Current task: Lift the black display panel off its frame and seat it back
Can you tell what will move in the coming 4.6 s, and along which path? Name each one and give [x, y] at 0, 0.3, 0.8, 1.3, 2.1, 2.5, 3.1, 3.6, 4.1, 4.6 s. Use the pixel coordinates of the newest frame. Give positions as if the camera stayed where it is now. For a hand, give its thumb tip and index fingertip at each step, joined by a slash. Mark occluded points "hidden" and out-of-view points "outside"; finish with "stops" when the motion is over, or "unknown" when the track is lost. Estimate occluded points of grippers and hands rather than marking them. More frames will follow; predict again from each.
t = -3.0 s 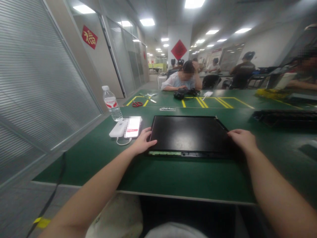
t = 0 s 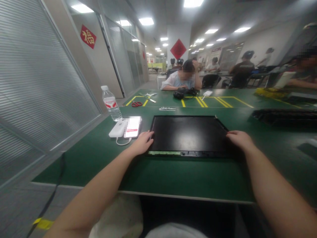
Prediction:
black display panel: [189, 134] [190, 133] [189, 131] [189, 129] [189, 129] [189, 129] [189, 129] [189, 129] [190, 129] [188, 127]
left hand: [154, 140]/[156, 134] [151, 139]/[156, 133] [153, 134]/[153, 127] [152, 129]/[150, 123] [153, 130]/[151, 124] [154, 130]/[155, 126] [154, 133]/[157, 125] [156, 133]/[157, 125] [157, 133]/[157, 126] [158, 135]/[157, 123]

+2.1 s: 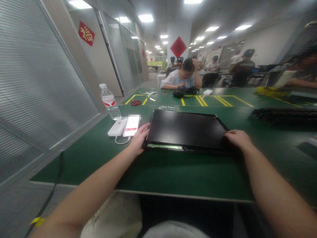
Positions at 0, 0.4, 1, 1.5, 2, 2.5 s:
left hand: [153, 129]/[151, 123] [153, 129]/[154, 125] [153, 132]/[157, 123] [155, 132]/[156, 124] [156, 132]/[156, 124] [157, 134]/[157, 122]

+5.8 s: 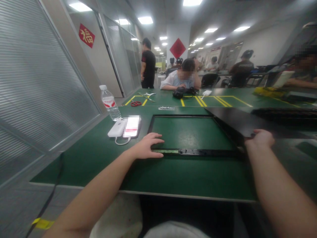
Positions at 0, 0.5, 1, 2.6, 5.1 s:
black display panel: [245, 123] [246, 123] [247, 123] [233, 114] [185, 127]
left hand: [162, 157]/[165, 144] [162, 157]/[165, 144] [163, 156]/[165, 144] [162, 143]/[162, 140] [151, 132]/[153, 120]

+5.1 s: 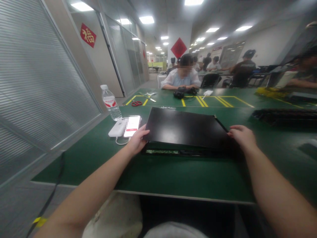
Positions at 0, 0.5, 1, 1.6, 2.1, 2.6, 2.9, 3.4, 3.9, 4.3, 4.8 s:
left hand: [151, 132]/[153, 120] [154, 133]/[156, 123] [154, 134]/[156, 126] [154, 134]/[156, 126] [154, 134]/[157, 127] [153, 132]/[155, 125] [152, 132]/[155, 125] [153, 132]/[156, 125] [153, 131]/[155, 124] [153, 131]/[153, 126] [153, 132]/[152, 126]

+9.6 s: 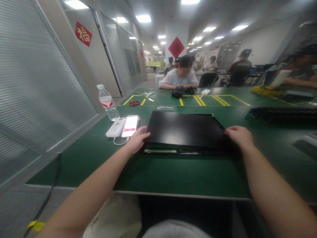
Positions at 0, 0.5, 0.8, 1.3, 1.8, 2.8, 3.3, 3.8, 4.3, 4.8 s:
left hand: [152, 134]/[150, 127] [151, 134]/[150, 128] [151, 135]/[149, 129] [152, 135]/[149, 129] [151, 137]/[149, 132] [153, 140]/[150, 136] [152, 141]/[151, 134] [158, 145]/[155, 138] [158, 145]/[157, 141] [159, 147]/[157, 143]
right hand: [226, 132]/[225, 132] [225, 132]/[225, 133] [226, 132]/[225, 133] [226, 132]/[225, 133] [226, 132]/[225, 133] [226, 131]/[225, 133] [226, 131]/[224, 132] [225, 131]/[224, 132] [218, 137]/[219, 133] [215, 146]/[215, 133]

